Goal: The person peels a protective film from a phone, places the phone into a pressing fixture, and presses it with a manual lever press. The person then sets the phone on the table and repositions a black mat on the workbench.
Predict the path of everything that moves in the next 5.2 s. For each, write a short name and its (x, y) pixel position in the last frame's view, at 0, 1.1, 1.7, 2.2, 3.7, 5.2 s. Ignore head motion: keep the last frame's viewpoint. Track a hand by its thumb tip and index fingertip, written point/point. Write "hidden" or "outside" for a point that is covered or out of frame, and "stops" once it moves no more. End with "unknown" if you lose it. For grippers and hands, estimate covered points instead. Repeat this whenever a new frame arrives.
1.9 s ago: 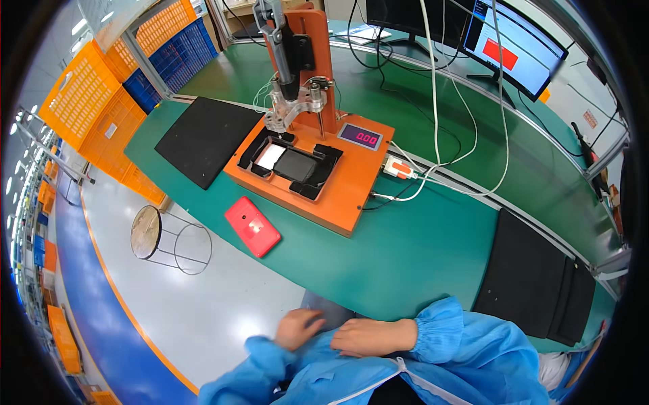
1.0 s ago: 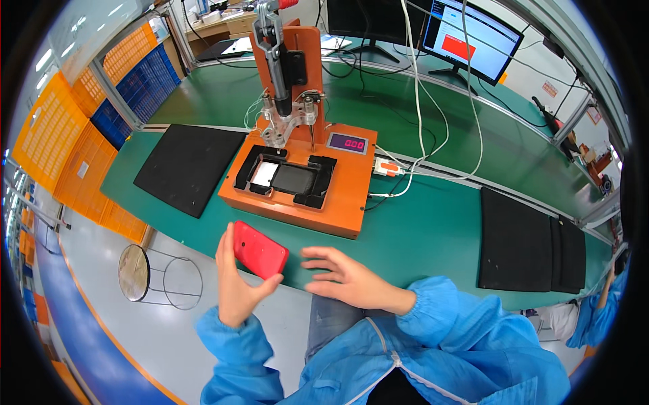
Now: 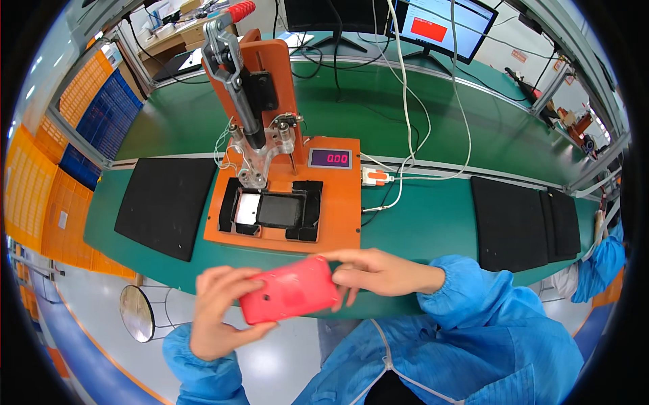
red phone: (289, 291) (271, 217) (271, 204) (283, 200) (297, 206) (284, 205)
left hand: (270, 326)/(258, 286) (269, 228)/(268, 210) (202, 232)/(193, 222) (206, 235)/(197, 225) (209, 235)/(203, 226) (208, 236)/(202, 228)
right hand: (332, 281)/(311, 276) (418, 165)/(393, 141) (285, 231)/(278, 198) (285, 223)/(276, 192) (287, 219)/(288, 204) (279, 236)/(273, 197)

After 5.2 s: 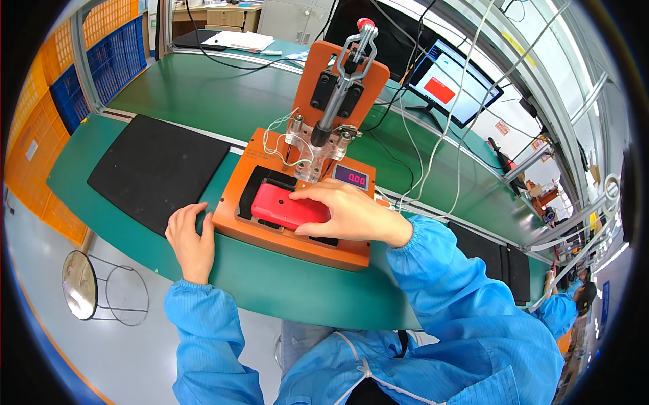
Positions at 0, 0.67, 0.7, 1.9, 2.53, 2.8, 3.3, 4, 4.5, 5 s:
red phone: (291, 209) (307, 202) (305, 206) (357, 284) (373, 281) (375, 274) (379, 275) (379, 269) (383, 266) (377, 275)
small white printed film sticker: hidden hidden hidden (331, 269) (359, 273) (357, 262) (364, 262) (359, 258) hidden hidden
left hand: (207, 218)/(202, 207) (208, 218)/(205, 206) (209, 217)/(205, 206) (326, 285)/(321, 263) (351, 282)/(355, 274) (358, 272)/(362, 263) (367, 265)/(377, 250) (363, 262)/(371, 255) (362, 282)/(363, 272) (353, 292)/(352, 287)
right hand: (302, 235)/(299, 197) (324, 209)/(313, 197) (321, 217)/(313, 198) (382, 275)/(343, 278) (393, 279)/(358, 283) (390, 274)/(357, 279) (386, 274)/(356, 280) (392, 274)/(361, 274) (385, 296)/(389, 260) (379, 296)/(387, 267)

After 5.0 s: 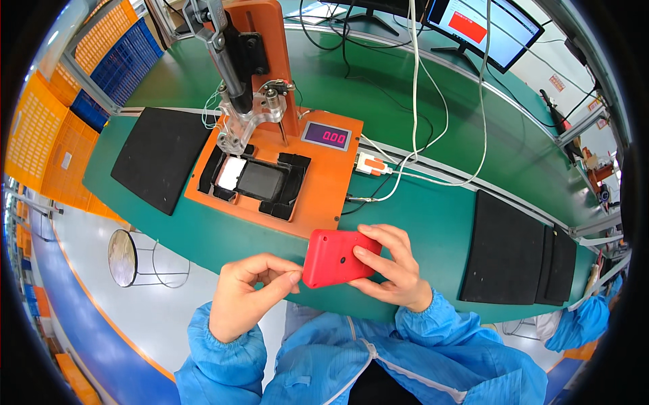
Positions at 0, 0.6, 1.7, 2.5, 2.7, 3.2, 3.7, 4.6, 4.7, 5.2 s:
red phone: (339, 258) (341, 256) (337, 266) (333, 265) (336, 259) (339, 262) (331, 267) (303, 283) (302, 282) (348, 273)
small white printed film sticker: hidden hidden hidden hidden hidden hidden (323, 267) (319, 266) (311, 260) (315, 267)
left hand: (295, 276)/(299, 270) (301, 271)/(301, 270) (295, 288)/(297, 281) (299, 272)/(304, 272) (297, 275)/(303, 268) (292, 277)/(300, 274) (310, 274)/(312, 272) (306, 309)/(288, 268) (311, 309)/(288, 269) (340, 300)/(323, 277)
right hand: (351, 281)/(354, 250) (351, 284)/(354, 248) (350, 285)/(349, 255) (357, 294)/(343, 258) (355, 290)/(347, 253) (354, 287)/(351, 253) (348, 292)/(345, 258) (330, 293)/(327, 258) (336, 297)/(332, 253) (342, 304)/(348, 236)

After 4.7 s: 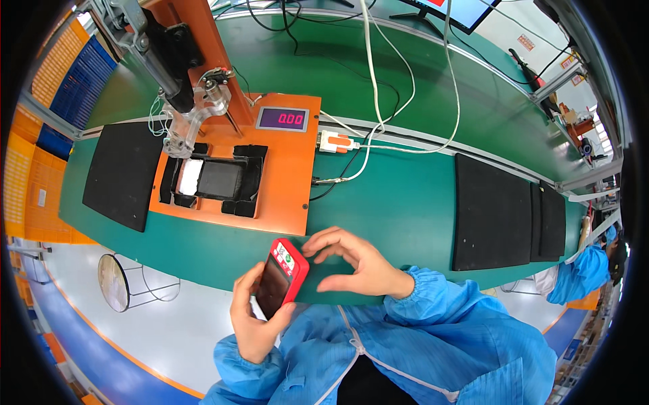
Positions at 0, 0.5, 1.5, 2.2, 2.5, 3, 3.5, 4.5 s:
red phone: (280, 279) (313, 259) (308, 273) (312, 264) (321, 270) (325, 265) (326, 252) (316, 254)
small white printed film sticker: (285, 255) (289, 262) (300, 281) (296, 274) (294, 270) (287, 274) (288, 265) (300, 264)
left hand: (296, 306)/(264, 268) (319, 296)/(296, 275) (300, 291)/(296, 283) (298, 286)/(291, 275) (293, 282)/(288, 278) (283, 289)/(278, 287) (282, 282)/(277, 282) (316, 279)/(302, 262)
right hand: (317, 291)/(304, 245) (324, 299)/(315, 226) (323, 308)/(305, 240) (322, 297)/(304, 241) (330, 282)/(302, 249) (342, 251)/(303, 258) (341, 260)/(315, 227) (328, 281)/(311, 232)

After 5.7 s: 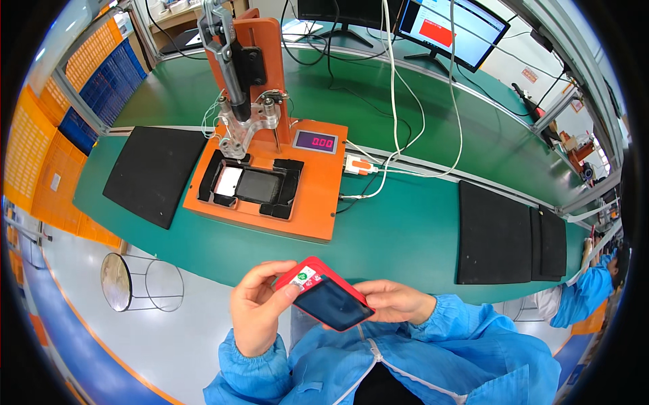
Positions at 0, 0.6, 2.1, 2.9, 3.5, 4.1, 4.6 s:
red phone: (324, 295) (269, 196) (239, 185) stops
red-handled press lever: hidden outside outside (193, 99) (171, 112) outside outside
left hand: (295, 289)/(288, 263) (181, 203)/(172, 195) (176, 206)/(172, 199) (186, 219)/(184, 209) (186, 219)/(184, 210) (187, 217)/(188, 211) (191, 217)/(191, 210)
right hand: (367, 295)/(330, 295) (295, 221)/(287, 185) outside (203, 170)/(184, 118) (170, 127)/(161, 89) (274, 95)/(290, 85) (256, 199)/(260, 166)

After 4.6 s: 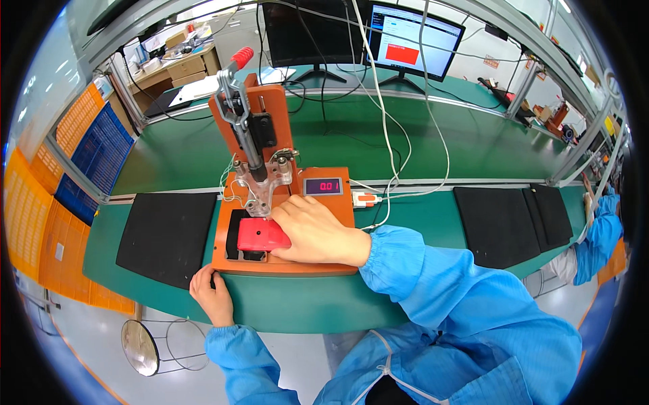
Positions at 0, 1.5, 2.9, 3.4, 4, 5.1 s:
red phone: (269, 235) (351, 297) (357, 301) (354, 299) (352, 302) (286, 284)
left hand: (214, 275)/(212, 268) (196, 272)/(190, 265) (197, 274)/(191, 269) (193, 269)/(193, 271) (201, 280)/(196, 273) (215, 264)/(213, 260)
right hand: (279, 248)/(278, 218) (372, 312)/(364, 282) (382, 310)/(374, 279) (382, 306)/(376, 277) (384, 312)/(375, 280) unknown

